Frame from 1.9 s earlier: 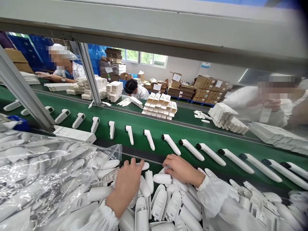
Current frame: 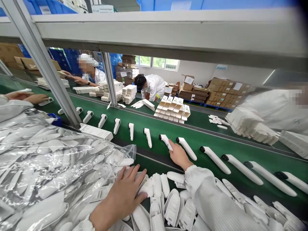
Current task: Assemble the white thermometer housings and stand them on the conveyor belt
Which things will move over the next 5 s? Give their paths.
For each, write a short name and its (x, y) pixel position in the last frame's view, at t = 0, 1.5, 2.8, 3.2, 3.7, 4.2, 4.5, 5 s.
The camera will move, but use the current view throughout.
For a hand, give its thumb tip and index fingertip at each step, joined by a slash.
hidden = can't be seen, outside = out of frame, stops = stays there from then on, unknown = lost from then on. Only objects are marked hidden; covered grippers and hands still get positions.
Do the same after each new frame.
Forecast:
bunch of white battery covers: hidden (151, 152) (159, 155) (157, 156) (159, 157) (160, 162) (150, 156) (155, 156)
left hand: (146, 192)/(147, 171) (153, 149)/(154, 150) (160, 155)/(161, 153) (158, 155)/(161, 155) (159, 158)/(159, 159) (164, 158)/(163, 162) (155, 154)/(157, 154) (156, 149)/(159, 158)
right hand: (171, 149)/(169, 140) (170, 146)/(167, 141) (169, 150)/(167, 148) (165, 156)/(169, 153) (181, 151)/(182, 145) (167, 166)/(162, 154) (170, 155)/(169, 155) (182, 149)/(180, 143)

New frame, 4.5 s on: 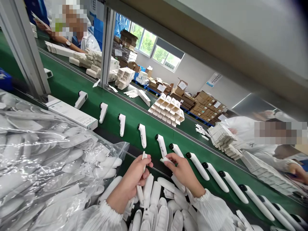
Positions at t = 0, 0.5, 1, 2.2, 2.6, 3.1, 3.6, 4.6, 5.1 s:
bunch of white battery covers: (144, 160) (152, 162) (153, 164) hidden hidden hidden hidden hidden hidden
white battery cover: hidden hidden hidden (142, 182) (141, 186) (167, 154) (170, 153) hidden hidden
white battery cover: hidden hidden hidden hidden hidden hidden hidden (145, 180) (144, 171)
left hand: (151, 159)/(151, 159) (155, 155)/(154, 165) (157, 155)/(150, 178) (137, 148)/(135, 158) (133, 147)/(131, 157) (154, 173)/(154, 165) (143, 186)/(155, 175) (143, 191)/(153, 166) (141, 169)/(139, 163)
right hand: (165, 162)/(163, 161) (173, 155)/(171, 148) (159, 162)/(154, 157) (171, 151)/(170, 152) (146, 181)/(143, 176) (164, 157)/(161, 153) (171, 154)/(169, 149) (165, 152)/(164, 146) (173, 159)/(171, 152)

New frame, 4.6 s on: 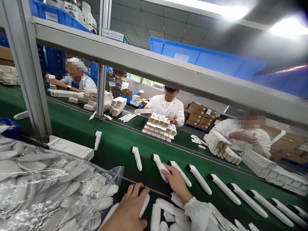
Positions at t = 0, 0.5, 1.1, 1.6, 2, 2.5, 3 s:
white battery cover: (144, 204) (142, 194) (146, 191) (161, 189) (168, 174) (171, 172) hidden
white battery cover: hidden hidden hidden hidden hidden (159, 190) (153, 185)
left hand: (143, 216)/(151, 187) (139, 192)/(138, 186) (147, 190)/(139, 185) (155, 190)/(156, 192) (170, 222)/(175, 208) (156, 191)/(159, 192) (151, 180)/(152, 181)
right hand: (162, 170)/(160, 164) (172, 177)/(170, 169) (178, 176)/(175, 169) (164, 189)/(157, 179) (170, 174)/(167, 170) (175, 175)/(171, 171) (167, 178)/(164, 169)

